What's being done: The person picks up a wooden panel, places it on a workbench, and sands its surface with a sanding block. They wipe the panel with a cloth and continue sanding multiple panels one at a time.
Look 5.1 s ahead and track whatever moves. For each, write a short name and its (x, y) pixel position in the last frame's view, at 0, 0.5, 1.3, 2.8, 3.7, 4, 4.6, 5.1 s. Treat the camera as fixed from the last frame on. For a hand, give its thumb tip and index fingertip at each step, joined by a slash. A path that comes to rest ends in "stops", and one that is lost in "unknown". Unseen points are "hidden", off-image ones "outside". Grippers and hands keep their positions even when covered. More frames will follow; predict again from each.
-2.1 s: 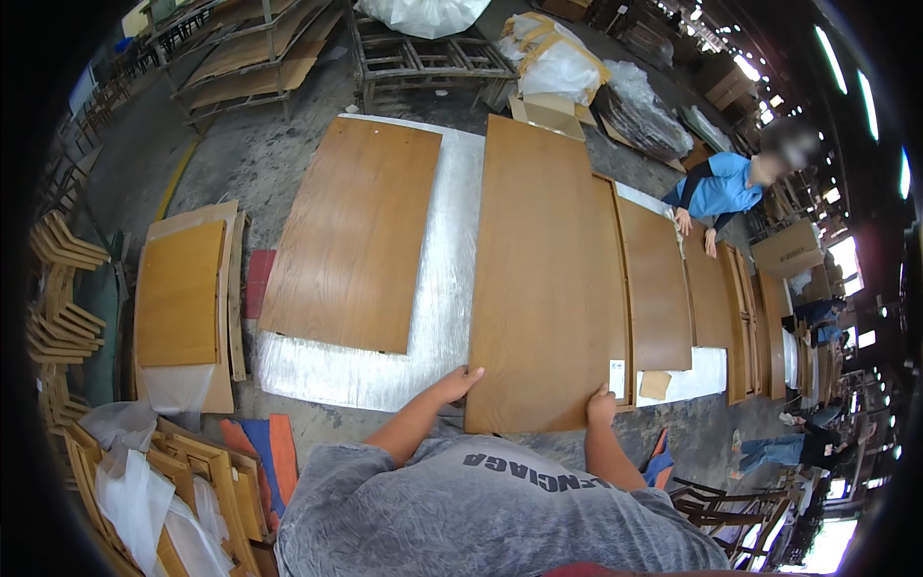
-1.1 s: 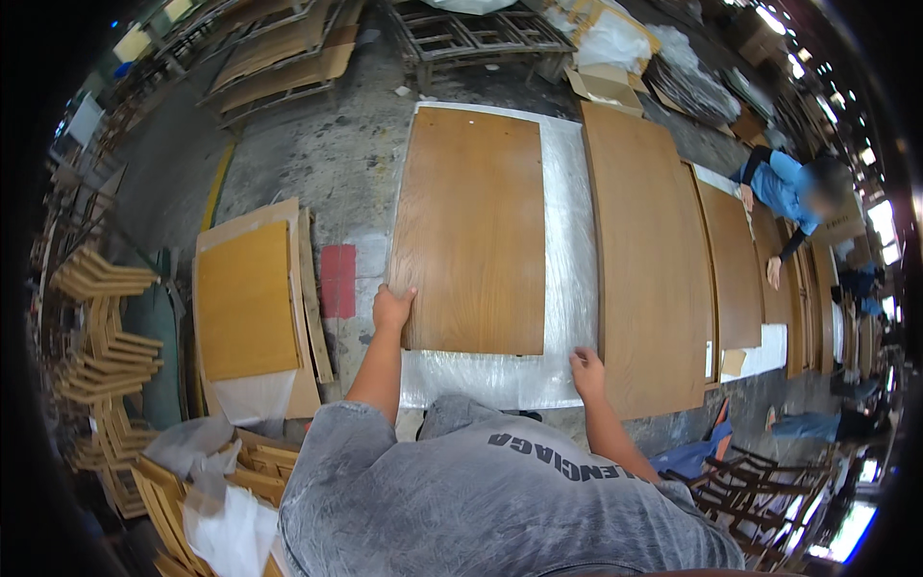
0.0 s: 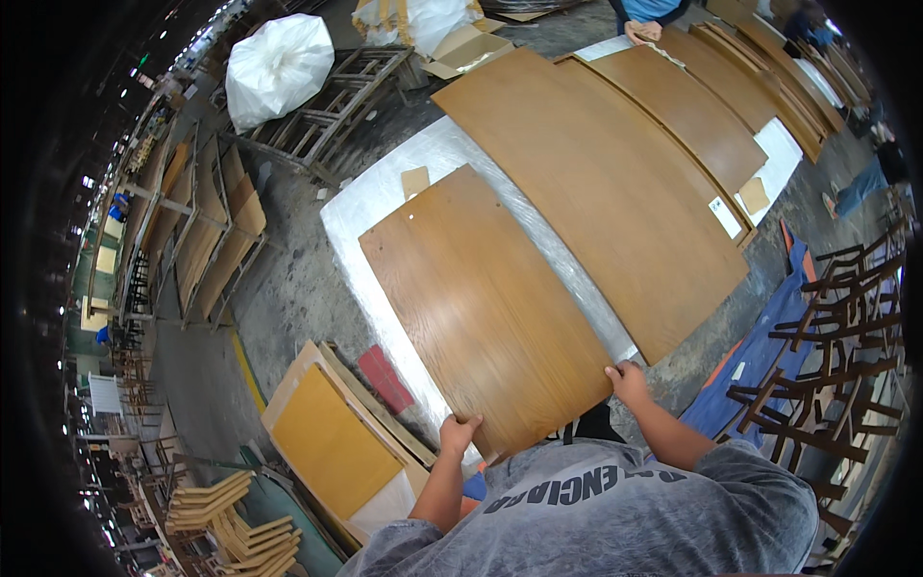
wooden panel with small holes: (480, 310) (483, 297) (481, 261) (488, 260) stops
long narrow wooden panel with label: hidden hidden hidden (374, 27) (374, 27) (374, 27) (396, 320) (404, 313)
left hand: (482, 410)/(466, 414) (463, 354)/(450, 373) (468, 308)/(452, 333) (476, 408)/(454, 387) (562, 350)/(548, 346) (587, 401)/(582, 395) (406, 398)/(399, 403) (418, 380)/(399, 376)
right hand: (603, 368)/(616, 368) (605, 360)/(600, 371) (605, 306)/(602, 324) (653, 383)/(653, 386) (696, 421)/(692, 429) (715, 372)/(709, 380) (673, 394)/(666, 387) (675, 399)/(674, 401)

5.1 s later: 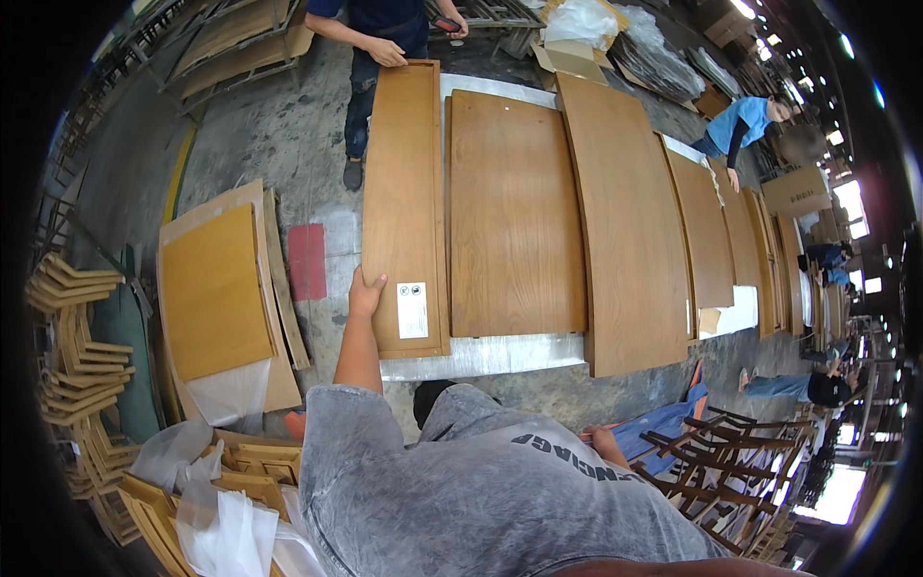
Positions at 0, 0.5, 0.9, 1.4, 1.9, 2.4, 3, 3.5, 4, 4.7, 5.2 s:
long narrow wooden panel with label: (404, 205) (400, 200) (410, 184) stops
tan sandpaper sheet: (708, 320) (708, 320) (708, 320) (708, 320) (708, 320) (708, 320) (705, 322) (710, 320) (697, 372) (672, 378) (666, 385)
left hand: (386, 270)/(365, 255) (387, 263)/(368, 247) (528, 305)/(523, 288) (611, 325)/(607, 295) (658, 278)/(650, 249) (668, 216)/(656, 192) (652, 325)/(641, 314) (663, 323)/(652, 311) unknown
right hand: (584, 422)/(581, 425) (577, 402)/(573, 404) (565, 457)/(557, 460) (594, 473)/(581, 473) (603, 468)/(593, 470) (691, 426)/(686, 430) (701, 316)/(708, 311) (711, 316)/(709, 316) (689, 385)/(688, 384) (661, 393)/(665, 380) (697, 388)/(701, 387)

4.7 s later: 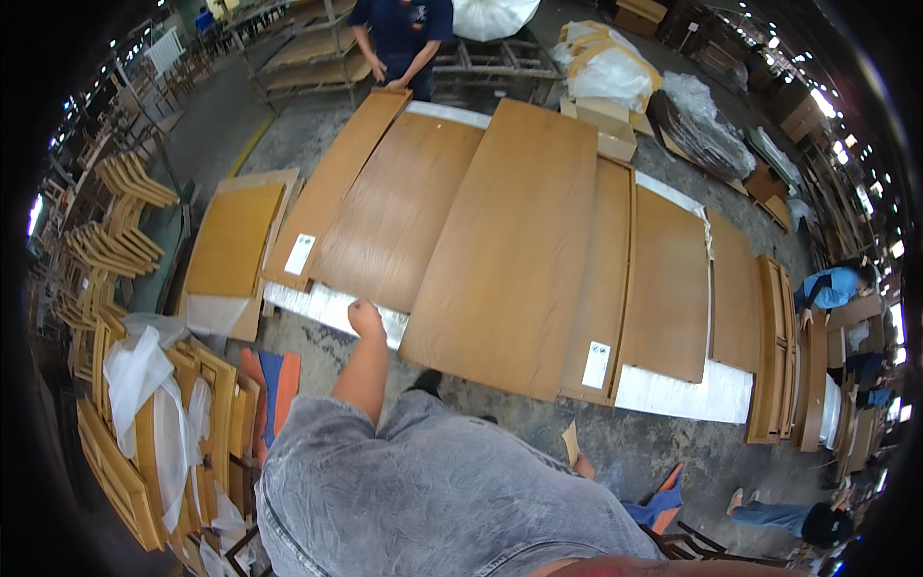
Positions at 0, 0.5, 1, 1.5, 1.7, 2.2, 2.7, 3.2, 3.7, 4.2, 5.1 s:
tan sandpaper sheet: (571, 443) (545, 440) (509, 435) (502, 448) (518, 440) (486, 416) (476, 441) (468, 408) (454, 373) (473, 359) (465, 222)
left hand: (362, 289)/(370, 296) (338, 293)/(370, 302) (331, 285)/(365, 298) (359, 279)/(364, 304) (391, 278)/(391, 289) (486, 220)/(474, 198) (467, 287)/(470, 260) (459, 343)/(473, 317) (460, 341)/(474, 316) (455, 335)/(471, 318) (485, 140)/(475, 136)
right hand: (564, 462)/(576, 450) (592, 462)/(605, 466) (540, 450)/(550, 460) (533, 462)/(527, 475) (553, 454)/(537, 460) (532, 423)/(529, 429) (506, 452)/(500, 459) (518, 410)/(511, 419) (502, 366)/(503, 376) (518, 361)/(525, 374) (496, 258)/(502, 258)

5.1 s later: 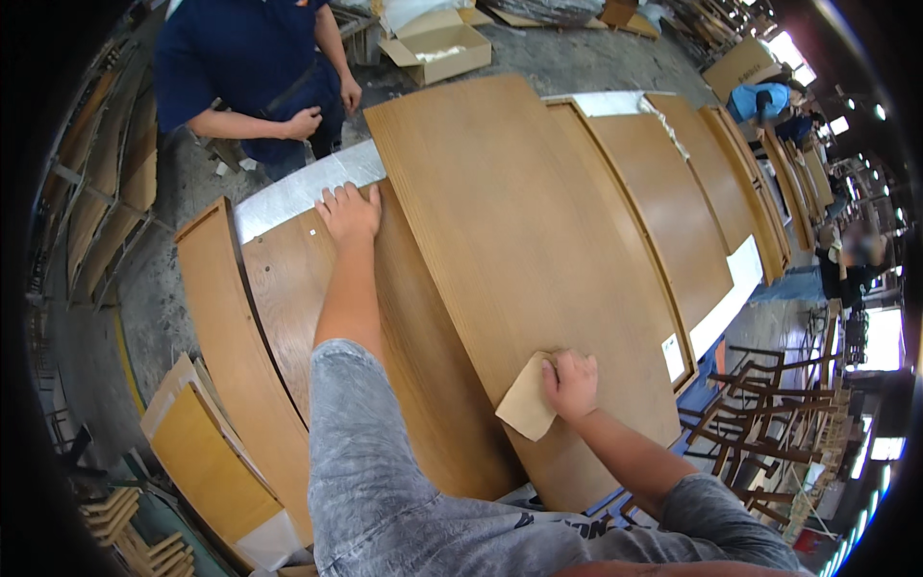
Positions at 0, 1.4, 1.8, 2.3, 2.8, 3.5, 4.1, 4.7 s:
tan sandpaper sheet: (528, 398) (524, 391) (574, 392) (621, 401) (629, 407) (680, 317) (725, 349) (769, 371)
left hand: (373, 187)/(349, 186) (446, 394)/(420, 369) (512, 464)/(483, 445) (597, 386)/(584, 361) (570, 269)/(542, 238) (619, 330)/(598, 310) (707, 226)/(699, 219) (683, 146)/(670, 136)
right hand: (546, 364)/(554, 360) (539, 352)/(549, 352) (606, 368)/(607, 368) (648, 374)/(647, 374) (643, 391)/(644, 384) (702, 326)/(698, 325) (727, 360)/(724, 358) (767, 401)/(767, 401)

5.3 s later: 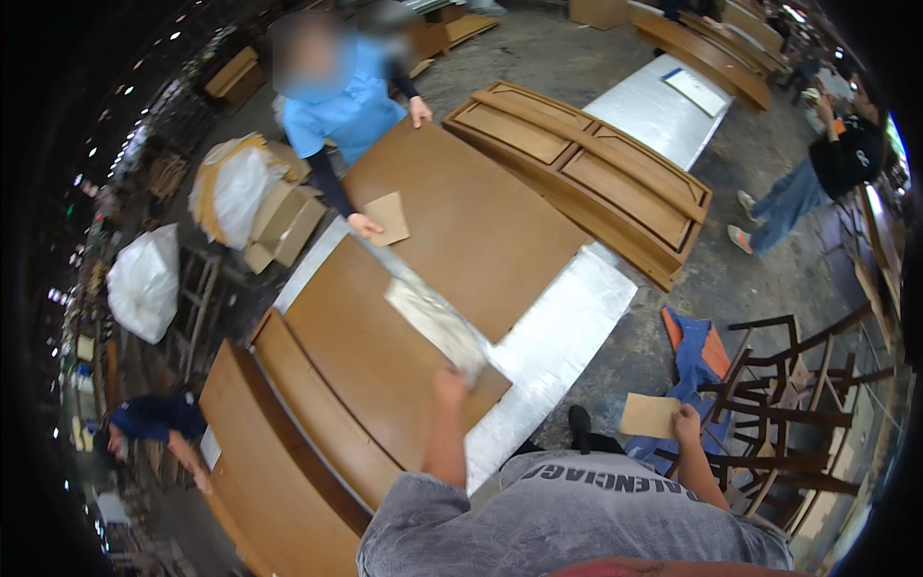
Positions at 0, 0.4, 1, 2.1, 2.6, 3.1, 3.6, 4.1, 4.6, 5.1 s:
tan sandpaper sheet: (650, 415) (533, 402) (415, 383) (422, 423) (415, 432) (418, 426) (410, 431) (406, 415) (464, 409) (381, 433)
off-white wiping cloth: (437, 325) (454, 522) (471, 563) (464, 477) (448, 477) (443, 470) (438, 471) (447, 465) (480, 470) (438, 477)
plain rectangular wooden panel: (387, 346) (387, 346) (387, 346) (387, 346) (388, 340) (387, 348) (391, 349) (397, 338) (441, 329) (465, 349)
left hand: (465, 358)/(459, 361) (398, 522)/(409, 524) (432, 537)/(441, 536) (426, 457)/(442, 457) (421, 441)/(422, 446) (424, 438)/(419, 443) (417, 442)/(413, 445) (417, 425)/(419, 426) (471, 425)/(472, 424) (393, 440)/(389, 448)
right hand: (672, 411)/(672, 413) (539, 376)/(538, 377) (494, 450)/(498, 441) (447, 417)/(449, 419) (467, 350)/(485, 347) (472, 364)/(498, 357) (481, 381)/(507, 366) (490, 342)/(503, 329) (546, 324)/(558, 319) (564, 387)/(570, 395)

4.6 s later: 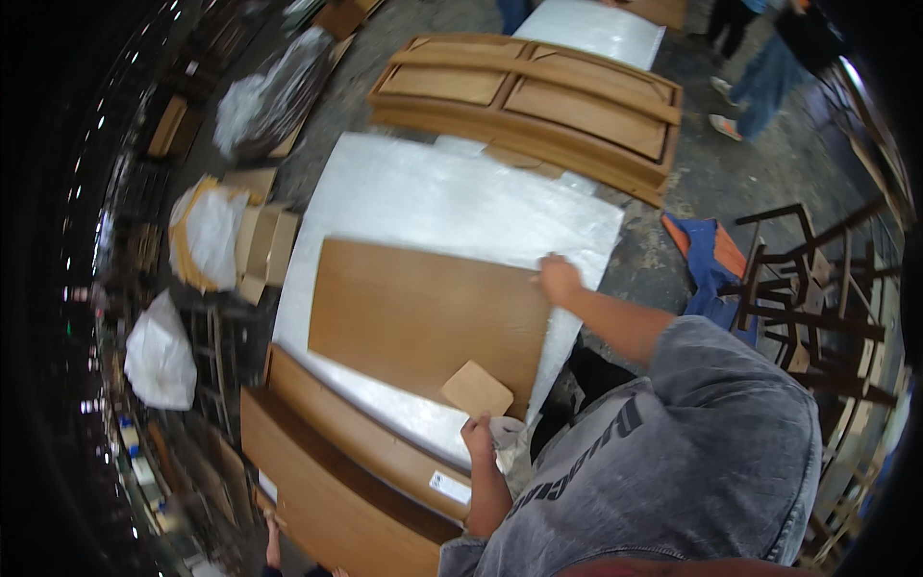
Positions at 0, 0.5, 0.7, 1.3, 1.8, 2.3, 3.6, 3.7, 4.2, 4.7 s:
tan sandpaper sheet: (476, 391) (408, 437) (390, 434) (387, 425) stops
off-white wiping cloth: (511, 444) (475, 461) (463, 462) (452, 459) stops
plain rectangular wooden panel: (428, 320) (462, 329) (459, 331) (511, 263) (699, 89) (700, 31) (589, 44) (584, 33) (599, 22) (599, 22)
left hand: (486, 406)/(488, 403) (420, 442)/(420, 449) (395, 440)/(397, 448) (482, 341)/(505, 309) (569, 108)/(586, 98) (641, 56)/(652, 67) (670, 87)/(675, 99) (672, 104)/(681, 118) (741, 287)/(738, 297) (650, 421)/(650, 410)
right hand: (531, 281)/(543, 271) (569, 340)/(580, 344) (565, 339)/(582, 335) (649, 311)/(689, 278) (880, 163)/(864, 150) (817, 69)/(808, 79) (669, 46)/(662, 66) (668, 45)/(661, 62) (640, 19)/(643, 19) (573, 295)/(560, 288)

